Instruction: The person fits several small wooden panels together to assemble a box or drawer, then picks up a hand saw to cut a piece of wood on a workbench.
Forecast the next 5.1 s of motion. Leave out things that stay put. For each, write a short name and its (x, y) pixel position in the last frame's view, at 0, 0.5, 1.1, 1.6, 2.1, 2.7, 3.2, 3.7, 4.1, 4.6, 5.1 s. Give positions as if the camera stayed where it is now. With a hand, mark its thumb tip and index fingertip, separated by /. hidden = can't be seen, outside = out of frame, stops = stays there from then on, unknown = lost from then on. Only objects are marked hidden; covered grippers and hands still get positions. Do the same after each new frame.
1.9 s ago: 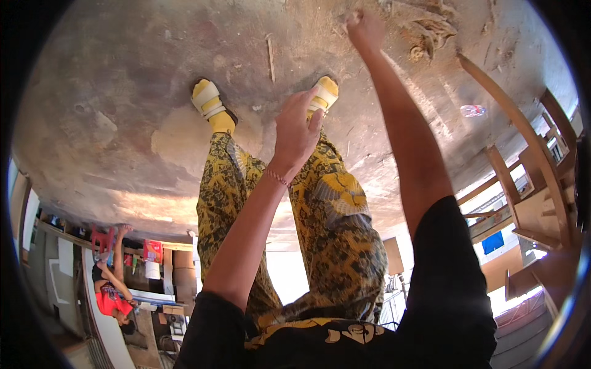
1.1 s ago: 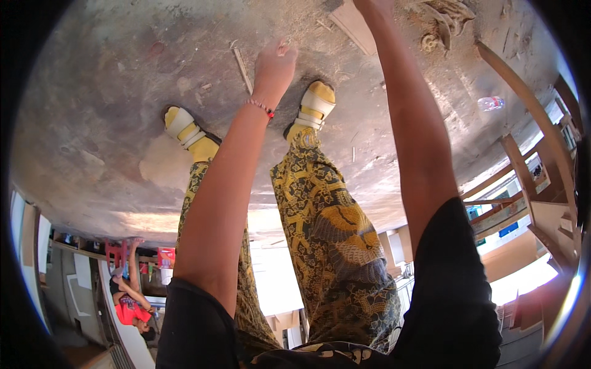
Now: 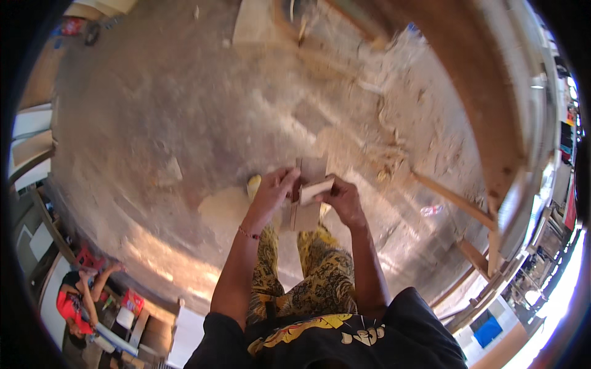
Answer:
long brown plywood panel: (307, 198) outside hidden hidden hidden hidden hidden hidden hidden hidden hidden
small square plywood piece: (316, 191) (411, 114) (546, 96) (542, 94) (537, 93) stops
left hand: (296, 170)/(300, 176) (328, 154)/(311, 175) unknown
right hand: (314, 196)/(317, 186) (456, 162)/(435, 150) (567, 106)/(556, 110) unknown

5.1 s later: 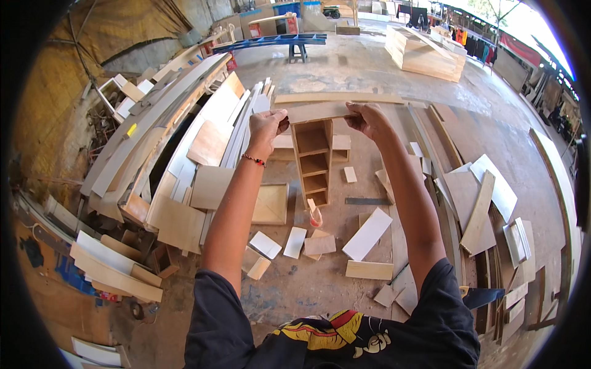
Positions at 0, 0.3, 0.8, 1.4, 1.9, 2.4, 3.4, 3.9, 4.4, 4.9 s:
long brown plywood panel: (317, 112) (318, 111) (320, 112) (320, 110) (320, 111) (318, 113) (319, 247) (347, 270) stops
small U-shaped wooden drawer assembly: (255, 263) (255, 263) (255, 263) (255, 263) (255, 263) (255, 263) (255, 263) (255, 263) (253, 257) (290, 284)
left hand: (286, 111)/(286, 112) (289, 113)/(288, 114) (292, 105)/(284, 106) (298, 114)/(290, 106) (297, 113)/(285, 103) (307, 127)/(291, 101) (312, 268)/(300, 245) (297, 279)/(286, 264) (244, 263)/(237, 252) (263, 293)/(269, 284)
right hand: (347, 102)/(350, 106) (346, 103)/(348, 106) (330, 135)/(329, 117) (325, 141)/(318, 110) (325, 139)/(320, 110) (335, 130)/(334, 115) (339, 232)/(336, 233) (366, 256)/(370, 246) (272, 273)/(277, 253) (310, 277)/(307, 263)

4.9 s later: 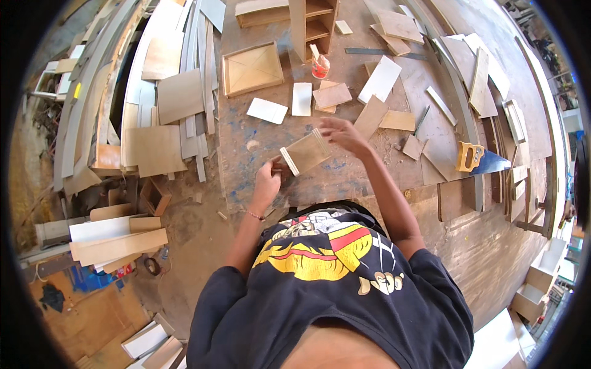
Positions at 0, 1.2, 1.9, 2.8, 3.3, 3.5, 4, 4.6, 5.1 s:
small white-faced plywood panel: (267, 111) (294, 117) (298, 136) (297, 137) (298, 136) (297, 137) (294, 135) (290, 131) (288, 131)
left hand: (277, 172)/(281, 158) (278, 123)/(278, 119) (279, 145)/(284, 145) (274, 145)/(280, 147) (276, 145)/(280, 148) (275, 145)/(280, 148) (274, 139)/(278, 144) (269, 137)/(269, 141) (270, 137)/(267, 142)
right hand: (328, 136)/(320, 121) (309, 112)/(306, 107) (322, 131)/(310, 129) (324, 133)/(305, 123) (322, 133)/(305, 123) (321, 132)/(307, 123) (308, 120)/(308, 123) (301, 116)/(305, 120) (299, 115)/(303, 120)

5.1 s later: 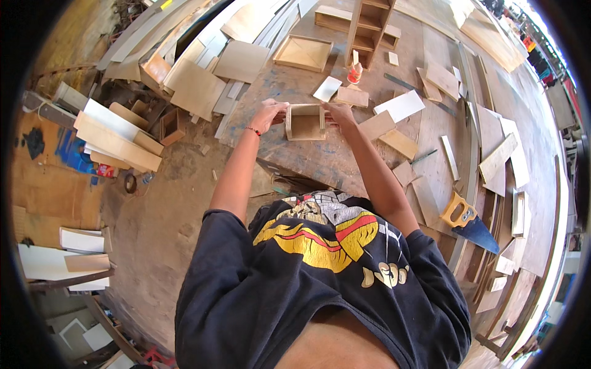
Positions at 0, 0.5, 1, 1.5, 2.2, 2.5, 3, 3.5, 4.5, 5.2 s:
small U-shaped wooden drawer assembly: (306, 125) (306, 126) (307, 127) (307, 133) (308, 142) (309, 141) (308, 139) (309, 140) (297, 122) (297, 114)
small white-faced plywood panel: (305, 110) (305, 110) (306, 112) (307, 118) (309, 153) (311, 153) (309, 152) (310, 154) (340, 113) (340, 113)
left hand: (287, 104)/(283, 108) (282, 101)/(284, 111) (289, 104)/(291, 114) (288, 112)/(292, 117) (293, 154)/(287, 137) (292, 153)/(289, 145) (289, 151)/(287, 149) (298, 171)/(283, 136) (286, 121)/(287, 122) (274, 126)/(274, 87)
right hand: (320, 103)/(322, 110) (331, 107)/(328, 116) (325, 105)/(319, 112) (329, 108)/(322, 116) (326, 147)/(333, 134) (328, 148)/(332, 142) (327, 146)/(330, 142) (326, 147)/(330, 142) (311, 125)/(327, 116) (306, 137)/(325, 96)

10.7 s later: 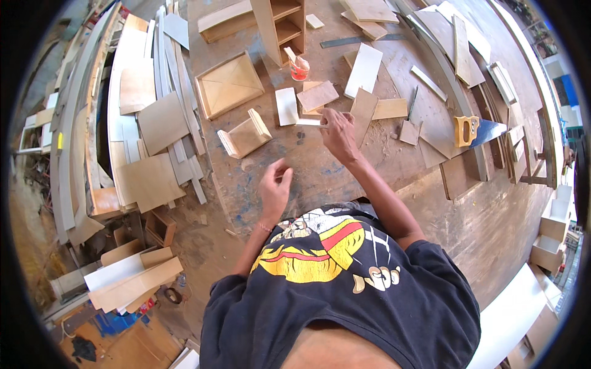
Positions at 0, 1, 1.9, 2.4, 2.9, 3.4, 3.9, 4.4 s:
small white-faced plywood panel: (311, 123) (352, 161) (362, 144) (323, 156) stops
small white-faced plywood panel: (287, 106) (287, 106) (287, 106) (287, 106) (285, 104) (293, 111) (345, 131) (348, 133)
left hand: (287, 169)/(280, 159) (344, 159)/(347, 157) (356, 151)/(355, 148) (316, 160)/(309, 162) (300, 115)/(282, 100) (304, 125)/(280, 106) (329, 116)/(306, 95) (322, 108)/(301, 86)
right hand: (320, 129)/(320, 114) (360, 150)/(357, 148) (399, 137)/(399, 132) (323, 108)/(316, 92) (337, 104)/(327, 78) (335, 95)/(332, 79) (347, 124)/(349, 120) (351, 127)/(353, 123)

